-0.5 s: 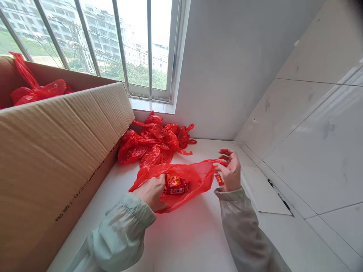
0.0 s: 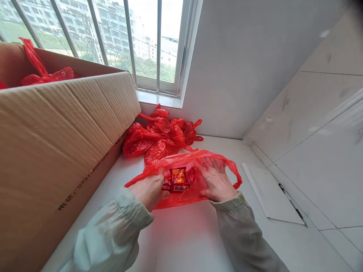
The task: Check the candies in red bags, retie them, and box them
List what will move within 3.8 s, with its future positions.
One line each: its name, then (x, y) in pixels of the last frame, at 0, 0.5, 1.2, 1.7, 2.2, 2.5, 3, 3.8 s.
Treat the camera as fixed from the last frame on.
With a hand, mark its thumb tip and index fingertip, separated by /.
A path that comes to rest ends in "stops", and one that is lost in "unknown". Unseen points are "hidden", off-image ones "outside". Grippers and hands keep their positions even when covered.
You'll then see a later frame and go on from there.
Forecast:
red plastic bag of candies: (183, 180) (184, 188) (186, 186) (185, 183) stops
left hand: (160, 190)/(164, 176) (162, 204)/(174, 184) (164, 201)/(172, 199) (168, 189)/(173, 188) (177, 189)/(180, 187) (187, 182)/(187, 181) (187, 176)/(185, 184) (190, 178)/(187, 176)
right hand: (201, 190)/(193, 164) (208, 195)/(200, 172) (197, 187)/(196, 183) (195, 185)/(195, 185) (186, 186)/(188, 185) (186, 182)/(191, 182) (188, 178)/(189, 183) (189, 177)/(189, 181)

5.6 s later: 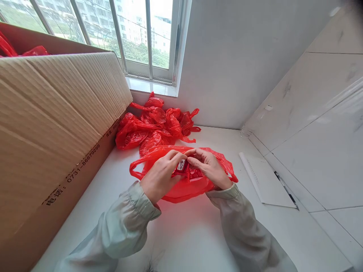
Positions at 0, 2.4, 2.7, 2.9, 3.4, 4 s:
red and yellow snack packet: (181, 165) (177, 172) (176, 173) (178, 173) (183, 165) (182, 162)
left hand: (178, 171)/(186, 162) (173, 174)/(169, 174) (176, 179)/(170, 174) (178, 178)/(172, 173) (182, 169)/(181, 167) (172, 170)/(176, 165)
right hand: (188, 157)/(184, 156) (185, 170)/(176, 169) (183, 173)/(176, 170) (184, 173)/(179, 170) (191, 161)/(187, 157) (194, 156)/(193, 152)

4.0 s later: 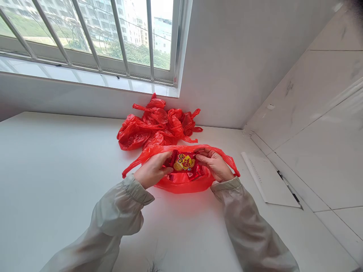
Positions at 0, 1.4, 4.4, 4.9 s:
red and yellow snack packet: (184, 162) (181, 166) (171, 163) (171, 163)
left hand: (174, 169)/(177, 165) (180, 158)/(178, 159) (149, 187)/(165, 153) (143, 187)/(160, 156)
right hand: (195, 156)/(195, 152) (191, 158)/(189, 154) (197, 171)/(190, 166) (221, 153)/(214, 149)

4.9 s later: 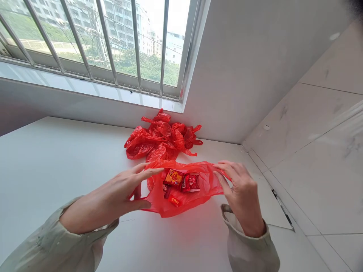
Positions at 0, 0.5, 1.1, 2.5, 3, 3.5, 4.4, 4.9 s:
red plastic bag of candies: (180, 188) (185, 182) (197, 201) (221, 211) (219, 213) (209, 225) (207, 229) (200, 222)
left hand: (151, 197)/(166, 171) (139, 152)/(137, 142) (156, 184)/(154, 166) unknown
right hand: (218, 172)/(212, 168) (260, 164)/(255, 167) (248, 178)/(247, 173) (280, 189)/(284, 192) (259, 194)/(274, 196) (221, 212)/(218, 192) (206, 209)/(191, 206) (219, 206)/(211, 217)

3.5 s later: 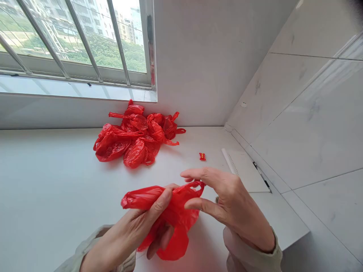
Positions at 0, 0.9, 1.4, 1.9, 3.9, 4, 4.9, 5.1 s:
red plastic bag of candies: (173, 221) (175, 224) (165, 220) (184, 184) hidden (153, 186) (115, 131) (118, 131)
knotted red plastic bag: (110, 144) (110, 144) (110, 144) (110, 144) (109, 149) (115, 148) (149, 149) (148, 148)
knotted red plastic bag: (157, 128) (157, 128) (157, 128) (157, 128) (157, 128) (151, 132) (187, 139) (190, 140)
left hand: (166, 200)/(176, 239) (173, 206)/(180, 204) (157, 193)/(177, 189) (134, 188)/(121, 210) unknown
right hand: (183, 205)/(182, 184) (176, 202)/(159, 204) (190, 195)/(184, 207) (214, 172)/(217, 181) (105, 154)/(107, 137) (112, 152)/(116, 138) (150, 155)/(152, 136) (154, 151)/(154, 140)

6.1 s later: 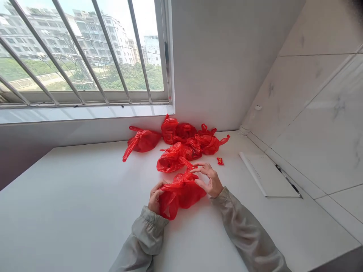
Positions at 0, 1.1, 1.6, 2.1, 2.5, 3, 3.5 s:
red plastic bag of candies: (180, 194) (184, 192) (192, 190) (191, 192) (188, 186) (195, 188) (194, 182)
right hand: (195, 180)/(191, 172) (204, 177)/(204, 181) (200, 179)/(201, 172) (196, 174)/(194, 176) (225, 166)/(225, 168) (196, 167)/(203, 169) (234, 149)/(236, 149)

